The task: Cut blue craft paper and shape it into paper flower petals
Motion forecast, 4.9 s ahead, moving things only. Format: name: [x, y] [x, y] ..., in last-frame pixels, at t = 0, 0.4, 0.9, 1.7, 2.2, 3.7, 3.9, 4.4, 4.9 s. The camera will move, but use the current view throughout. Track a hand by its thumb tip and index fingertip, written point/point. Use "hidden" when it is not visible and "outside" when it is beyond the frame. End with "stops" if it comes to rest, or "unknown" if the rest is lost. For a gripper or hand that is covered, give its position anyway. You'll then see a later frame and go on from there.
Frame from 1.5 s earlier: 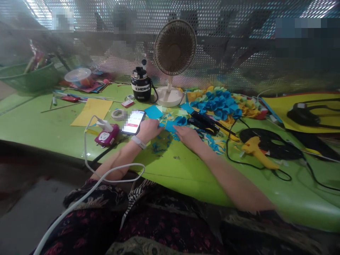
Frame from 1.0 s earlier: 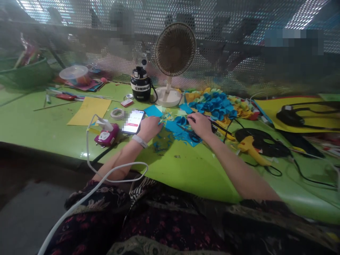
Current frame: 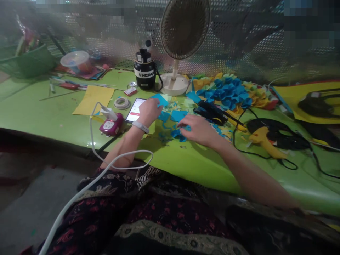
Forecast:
small blue paper strip: hidden hidden [191, 115] [190, 119] [188, 120] [181, 109] [181, 109] [180, 108] [179, 105]
blue paper flower: [179, 133] [164, 135] [177, 138] stops
left hand: [160, 106]/[158, 106] [162, 106]/[160, 106] [182, 102]/[184, 125] [189, 119]/[187, 121] [187, 115]/[185, 116] [181, 108]/[179, 110] [181, 109]/[179, 110] [180, 107]/[179, 109] [178, 104]/[176, 106]
right hand: [181, 130]/[177, 130] [169, 139]/[168, 138] [193, 122]/[188, 121] [189, 123]/[188, 124] [190, 125]/[189, 128] [203, 130]/[205, 127] [205, 131]/[206, 128] [204, 134]/[205, 130] [203, 129]/[206, 125]

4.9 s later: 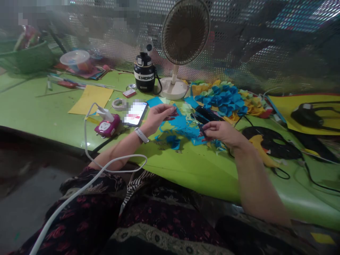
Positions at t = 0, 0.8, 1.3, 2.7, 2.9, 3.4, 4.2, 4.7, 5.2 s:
black-handled scissors: [201, 128] [192, 133] stops
right hand: [199, 134]/[202, 131] [186, 138]/[192, 135] [185, 138]/[192, 135] [185, 137]/[195, 136] [185, 137]/[195, 136] [183, 138]/[192, 137] stops

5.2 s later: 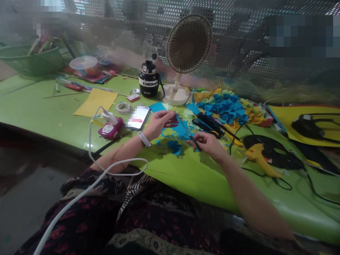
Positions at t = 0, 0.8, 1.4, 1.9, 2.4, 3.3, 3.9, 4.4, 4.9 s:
left hand: [176, 112]/[175, 115] [177, 113]/[176, 116] [176, 114]/[174, 116] [176, 114]/[175, 116] [178, 116]/[176, 118] [179, 116]/[176, 119] [179, 117]/[176, 120] [180, 117]/[176, 120] [181, 119]/[178, 123]

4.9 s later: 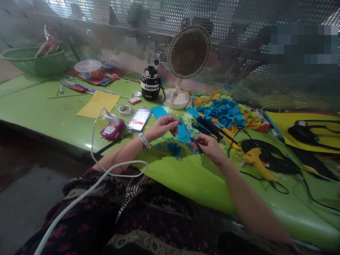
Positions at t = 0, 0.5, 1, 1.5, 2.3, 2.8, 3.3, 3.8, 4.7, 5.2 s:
black-handled scissors: [193, 140] [193, 141] [190, 142] [188, 143] [189, 147] [191, 153] stops
small blue paper strip: [181, 123] [181, 123] [178, 127] [177, 128] [171, 116] [171, 117] [187, 128] [188, 135] [182, 120] [185, 121]
left hand: [181, 122]/[178, 126] [181, 123]/[178, 126] [173, 112]/[180, 120] [173, 117]/[180, 122] [174, 121]/[176, 113] [175, 121]/[177, 110] [188, 132]/[190, 119] [183, 137]/[185, 137] [179, 124]/[178, 125] [182, 127]/[181, 127]
right hand: [186, 145]/[194, 145] [186, 144]/[194, 146] [184, 145]/[192, 148] [182, 146]/[192, 149] [186, 149]/[194, 151] [188, 143]/[192, 144] [187, 137]/[188, 143] [191, 135]/[193, 140] [199, 136]/[198, 135] [191, 135]/[191, 134]

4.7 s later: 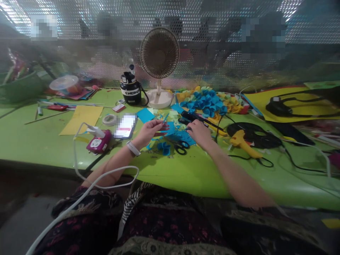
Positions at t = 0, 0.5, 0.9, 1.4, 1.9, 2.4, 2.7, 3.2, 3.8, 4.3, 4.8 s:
small blue paper strip: [166, 119] [168, 120] [171, 121] [171, 123] [173, 125] [173, 130] stops
left hand: [164, 123]/[164, 124] [167, 125]/[166, 126] [169, 129]/[170, 127] [170, 129]/[170, 127] [170, 129]/[170, 127] [170, 128]/[168, 129] [169, 127]/[166, 128] [170, 128]/[170, 128] [171, 130]/[170, 128] stops
right hand: [188, 130]/[186, 129] [177, 131]/[178, 130] [177, 131]/[176, 132] [176, 132]/[176, 133] [176, 134]/[176, 135] [175, 136]/[174, 136] [175, 134]/[174, 133] [175, 135]/[175, 141] [176, 134]/[174, 137] [176, 133]/[175, 135] [173, 137]/[172, 134]

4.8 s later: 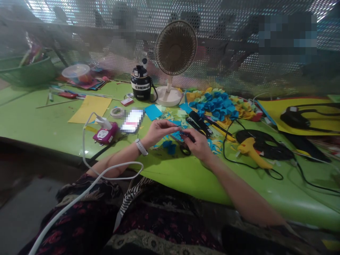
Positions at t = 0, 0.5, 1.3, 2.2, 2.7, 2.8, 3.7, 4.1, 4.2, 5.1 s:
left hand: [179, 129]/[176, 128] [180, 130]/[176, 130] [176, 124]/[175, 124] [177, 126]/[176, 128] [179, 129]/[181, 130] [179, 127]/[182, 128] [184, 136]/[184, 136] [179, 127]/[179, 128] [179, 127]/[179, 128] [180, 130]/[179, 129]
right hand: [181, 136]/[179, 133] [180, 137]/[178, 135] [180, 135]/[179, 138] [185, 134]/[184, 132] [178, 139]/[180, 142] [181, 135]/[183, 139] [186, 128]/[188, 133] [186, 130]/[187, 138] [186, 129]/[186, 138] [184, 133]/[184, 139]

